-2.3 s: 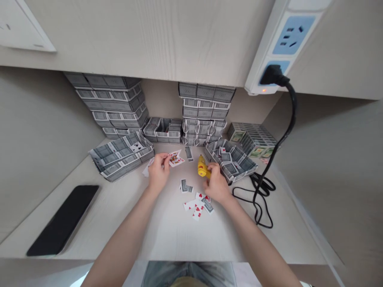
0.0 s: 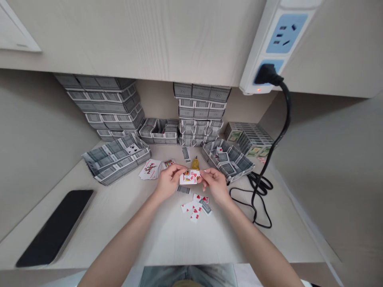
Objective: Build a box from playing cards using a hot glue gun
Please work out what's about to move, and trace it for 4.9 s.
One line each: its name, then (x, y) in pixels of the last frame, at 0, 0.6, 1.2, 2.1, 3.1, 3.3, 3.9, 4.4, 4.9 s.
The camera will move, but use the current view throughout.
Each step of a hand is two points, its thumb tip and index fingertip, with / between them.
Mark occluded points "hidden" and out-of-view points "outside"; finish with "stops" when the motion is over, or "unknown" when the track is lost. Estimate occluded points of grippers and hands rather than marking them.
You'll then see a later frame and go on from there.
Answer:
red face playing card: (188, 178) (187, 184) (189, 192) (192, 190) (191, 184) (189, 183) (185, 182) (186, 180) (187, 178)
card strip with red hearts: (195, 174) (196, 180) (195, 183) (197, 179) (199, 176) (198, 176) (195, 178) (195, 179) (199, 175)
left hand: (185, 171)/(186, 171) (192, 175)/(192, 175) (195, 183)/(191, 186) (193, 179)/(190, 185) (194, 175)/(192, 180) (193, 174)/(192, 179) (191, 175)/(190, 178) (190, 175)/(190, 178) (184, 169)/(189, 174)
right hand: (202, 172)/(203, 176) (199, 175)/(198, 180) (198, 179)/(199, 185) (200, 174)/(203, 184) (203, 173)/(201, 177) (201, 174)/(200, 178) (198, 177)/(197, 180) (196, 179)/(196, 182) (202, 174)/(202, 173)

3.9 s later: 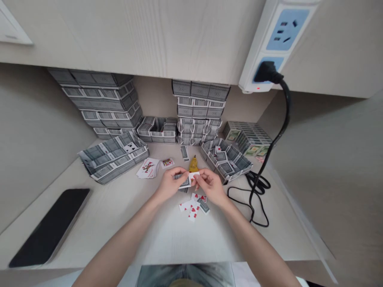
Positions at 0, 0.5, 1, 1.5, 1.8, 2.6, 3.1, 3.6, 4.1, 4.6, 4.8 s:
yellow hot glue gun: (193, 165) (193, 165) (193, 165) (193, 165) (195, 170) (196, 177) (197, 173) (199, 171) (200, 170) (203, 169) (198, 171)
red face playing card: (184, 181) (184, 179) (185, 177) (221, 157) stops
red face playing card: (168, 163) (168, 163) (168, 163) (168, 168) (168, 163) (177, 166) (176, 169) (181, 172) (180, 171) (178, 166) (173, 161)
left hand: (189, 174)/(188, 177) (188, 174)/(189, 177) (182, 168)/(187, 173) (173, 166)/(176, 164) (167, 167)/(171, 158) (173, 165)/(172, 166) (172, 168)/(177, 165) (173, 170)/(179, 168) (174, 168)/(178, 167) (170, 165)/(172, 163) (165, 161)/(165, 159)
right hand: (196, 176)/(195, 179) (195, 178)/(195, 181) (201, 173)/(200, 172) (201, 174)/(199, 171) (202, 183)/(198, 164) (191, 181)/(194, 180) (193, 178)/(195, 185) (195, 176)/(198, 185) (196, 175)/(200, 184) (198, 173)/(201, 178) (200, 180)/(201, 172)

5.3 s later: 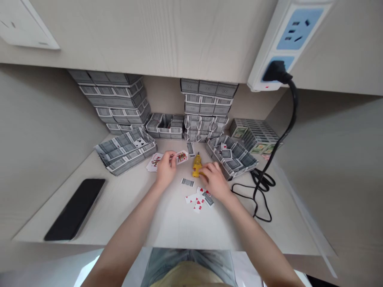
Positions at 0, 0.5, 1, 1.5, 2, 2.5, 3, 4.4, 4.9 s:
yellow hot glue gun: (197, 166) (201, 158) stops
red face playing card: (181, 157) (183, 160) (185, 161) (189, 165) (192, 172) (194, 173) (192, 175) (196, 179) (196, 181)
gray-backed card strip: (187, 182) (187, 184) (186, 187) (199, 168) (198, 169) (197, 168) (197, 170) (198, 165) (198, 166)
left hand: (176, 157)/(176, 155) (178, 158)/(178, 156) (180, 160)/(181, 158) (183, 163)/(186, 162) (189, 165)/(190, 166) (190, 163)/(192, 168) (195, 169)/(196, 170) (198, 170)/(194, 178) (199, 172)/(194, 181)
right hand: (201, 176)/(197, 174) (193, 187)/(190, 183) (194, 188)/(191, 186) (205, 165)/(204, 168) (204, 166)/(205, 170) (204, 167)/(205, 170) (203, 171)/(202, 176) stops

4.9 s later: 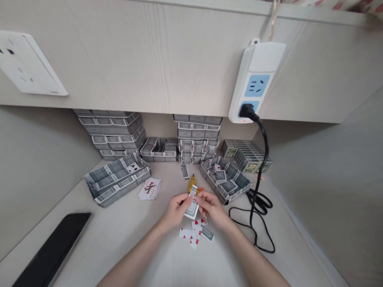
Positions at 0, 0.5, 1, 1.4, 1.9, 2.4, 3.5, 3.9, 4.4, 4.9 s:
red face playing card: (191, 209) (222, 177) stops
joker playing card: (149, 189) (149, 189) (154, 184) (157, 184) (154, 182) (154, 182) (199, 194) (198, 193) (194, 198) (194, 200)
left hand: (194, 198)/(191, 209) (183, 189)/(184, 199) (158, 189)/(152, 181) (160, 191)/(158, 186) (158, 189)/(159, 190) (159, 186)/(158, 187) (198, 204)/(190, 188) (197, 200)/(194, 192) (193, 196)/(193, 193) (192, 196)/(192, 199)
right hand: (196, 198)/(197, 204) (220, 184)/(214, 177) (212, 188)/(209, 187) (210, 189)/(207, 188) (207, 190)/(205, 189) (204, 191)/(202, 191) (194, 202)/(195, 189) (200, 195)/(196, 191) (198, 196)/(194, 192) (197, 197)/(193, 195)

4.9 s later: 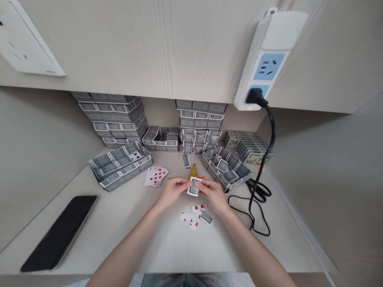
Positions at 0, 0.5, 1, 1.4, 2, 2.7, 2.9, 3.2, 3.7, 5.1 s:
joker playing card: (194, 187) (195, 187) (194, 186) (195, 186) (195, 184) (193, 187) (188, 191) (186, 191) (193, 187) (194, 183)
left hand: (193, 183)/(192, 186) (193, 184)/(191, 187) (193, 182)/(191, 187) (194, 184)/(191, 187) (193, 183)/(191, 185) (195, 185)/(194, 179) (198, 185)/(202, 184) (194, 182)/(196, 185) (189, 180)/(193, 175) (187, 180)/(189, 181)
right hand: (198, 185)/(193, 183) (197, 185)/(194, 184) (199, 183)/(198, 186) (199, 184)/(198, 186) (197, 182)/(195, 188) (194, 185)/(197, 197) (189, 191)/(192, 202) (188, 193)/(190, 202) (199, 181)/(200, 191) (198, 187)/(193, 186)

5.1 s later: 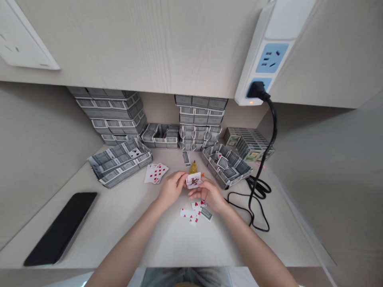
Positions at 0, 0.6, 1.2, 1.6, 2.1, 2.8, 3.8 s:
yellow hot glue gun: (193, 168) (197, 176) (199, 176) (201, 176) (201, 175) (204, 174) (195, 174)
joker playing card: (193, 180) (185, 171) (177, 170) (179, 169) stops
left hand: (187, 177)/(189, 178) (180, 174)/(182, 172) (173, 167)/(172, 169) (173, 169)/(173, 170) (175, 170)/(174, 172) (173, 168)/(172, 171) (176, 169)/(176, 171)
right hand: (197, 184)/(192, 183) (202, 185)/(201, 168) (203, 183)/(201, 175) (197, 182)/(195, 182) (197, 182)/(196, 184) (201, 179)/(202, 180) (197, 218)/(192, 198)

